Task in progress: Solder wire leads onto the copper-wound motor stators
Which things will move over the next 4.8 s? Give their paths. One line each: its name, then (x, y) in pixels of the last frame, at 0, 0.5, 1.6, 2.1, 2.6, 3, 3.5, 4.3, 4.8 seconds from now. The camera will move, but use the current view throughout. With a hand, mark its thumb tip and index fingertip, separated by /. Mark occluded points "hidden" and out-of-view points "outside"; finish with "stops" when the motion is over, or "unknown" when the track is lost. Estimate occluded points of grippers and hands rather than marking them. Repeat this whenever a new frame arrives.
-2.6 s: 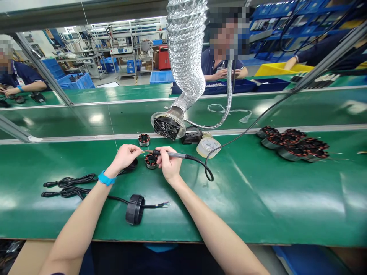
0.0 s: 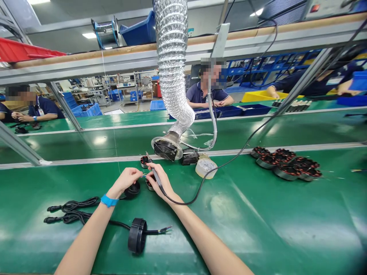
grey soldering iron: (157, 177) (158, 175) (171, 174) (171, 173) (174, 172) (169, 174) (155, 176) (155, 180) (152, 183)
right hand: (150, 176)/(147, 165) (151, 174)/(150, 163) (162, 168)/(157, 174) (163, 168)/(157, 174) (165, 167)/(159, 172) (160, 166)/(156, 168) (150, 173)/(146, 162) (151, 176)/(145, 168) (151, 179)/(143, 171)

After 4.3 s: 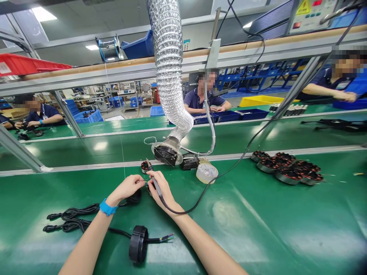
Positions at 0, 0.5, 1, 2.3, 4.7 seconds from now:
grey soldering iron: (156, 186) (153, 189) (158, 187) (166, 190) (169, 188)
right hand: (152, 182)/(146, 174) (151, 185)/(143, 177) (152, 186)/(149, 176) (159, 181)/(155, 177) (162, 181)/(157, 181)

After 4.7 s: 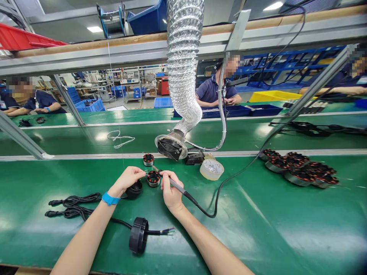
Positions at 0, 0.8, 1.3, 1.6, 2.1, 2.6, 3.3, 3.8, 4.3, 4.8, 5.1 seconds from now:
grey soldering iron: (173, 183) (159, 179) (161, 178) (160, 179) (160, 178) (159, 179) (159, 179) (160, 178) (151, 174) (149, 166) (157, 179)
copper-wound motor stator: (153, 178) (153, 178) (154, 177) (152, 177) (152, 176) (151, 177) (151, 177) (126, 162) stops
copper-wound motor stator: (149, 160) (149, 160) (149, 160) (149, 160) (149, 160) (149, 160) (149, 160) (149, 160) (146, 159) (148, 168) (149, 173)
black motor cap with power cable: (134, 189) (132, 188) (129, 187) (130, 190) (131, 189) (132, 188) (132, 188) (120, 178) (116, 174) stops
black motor cap with power cable: (138, 235) (138, 235) (138, 235) (138, 235) (138, 235) (138, 235) (138, 235) (138, 235) (138, 235) (140, 239) (130, 253)
left hand: (148, 173)/(144, 178) (145, 178)/(143, 178) (141, 177)/(138, 178) (147, 178)/(142, 182) (147, 177)/(142, 180) (145, 175)/(143, 177) (146, 172)/(144, 177) (127, 162)/(127, 167) (110, 154)/(116, 158) (157, 230)/(157, 225) (154, 258)/(159, 245)
right hand: (165, 174)/(160, 175) (151, 181)/(152, 165) (152, 181)/(153, 164) (151, 182)/(152, 165) (150, 182)/(152, 166) (150, 182)/(151, 166) (150, 182)/(151, 167) (152, 176)/(150, 164) (146, 170)/(143, 162) (148, 164)/(143, 157) (153, 178)/(148, 167)

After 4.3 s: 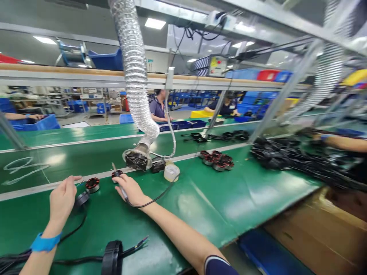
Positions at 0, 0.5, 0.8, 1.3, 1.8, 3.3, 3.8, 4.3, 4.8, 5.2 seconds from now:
grey soldering iron: (123, 189) (121, 182) (130, 193) (136, 199) (136, 199) (141, 192) (133, 201) (140, 195) (150, 184) (147, 188)
copper-wound motor stator: (116, 176) (119, 184) (121, 189) (124, 196) (126, 195) stops
black motor cap with power cable: (112, 259) (116, 263) outside outside (111, 273) (115, 228) (114, 239) (113, 231) (111, 223) (112, 220)
left hand: (74, 177)/(82, 181) (133, 244)/(133, 240) (132, 274)/(137, 261) outside (132, 247)/(128, 248) (126, 194)/(125, 197) (131, 207)/(126, 213) (128, 198)/(124, 205) (121, 191)/(117, 196) (122, 191)/(117, 195)
right hand: (118, 187)/(114, 179) (119, 180)/(113, 174) (126, 194)/(120, 183) (128, 200)/(125, 189) (129, 200)/(125, 189) (129, 193)/(132, 181) (125, 200)/(121, 190) (127, 197)/(127, 186) (140, 180)/(137, 183) (135, 185)/(132, 189)

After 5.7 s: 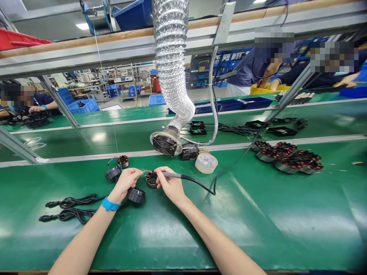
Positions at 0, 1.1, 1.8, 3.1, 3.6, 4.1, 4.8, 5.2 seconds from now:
grey soldering iron: (170, 175) (173, 172) (166, 172) (159, 175) (168, 173) (158, 174) (159, 173) (173, 179)
right hand: (157, 170)/(155, 173) (160, 167)/(158, 171) (154, 167)/(151, 167) (152, 170)/(148, 164) (157, 169)/(154, 169) (148, 176)/(146, 165) (149, 173)/(148, 163) (160, 173)/(156, 177)

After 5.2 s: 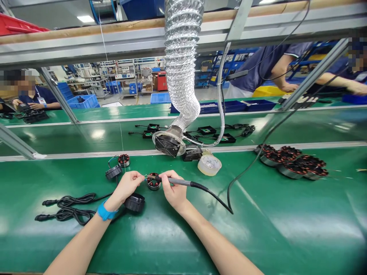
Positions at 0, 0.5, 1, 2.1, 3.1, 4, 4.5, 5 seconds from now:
grey soldering iron: (177, 181) (173, 183) (177, 181) (155, 182) (161, 184) (160, 185) (172, 195) (173, 196)
right hand: (163, 174)/(159, 178) (160, 177)/(156, 181) (163, 175)/(159, 179) (150, 178)/(142, 171) (153, 181)/(149, 173) (150, 185)/(151, 172) (161, 182)/(155, 183) (162, 184)/(154, 190)

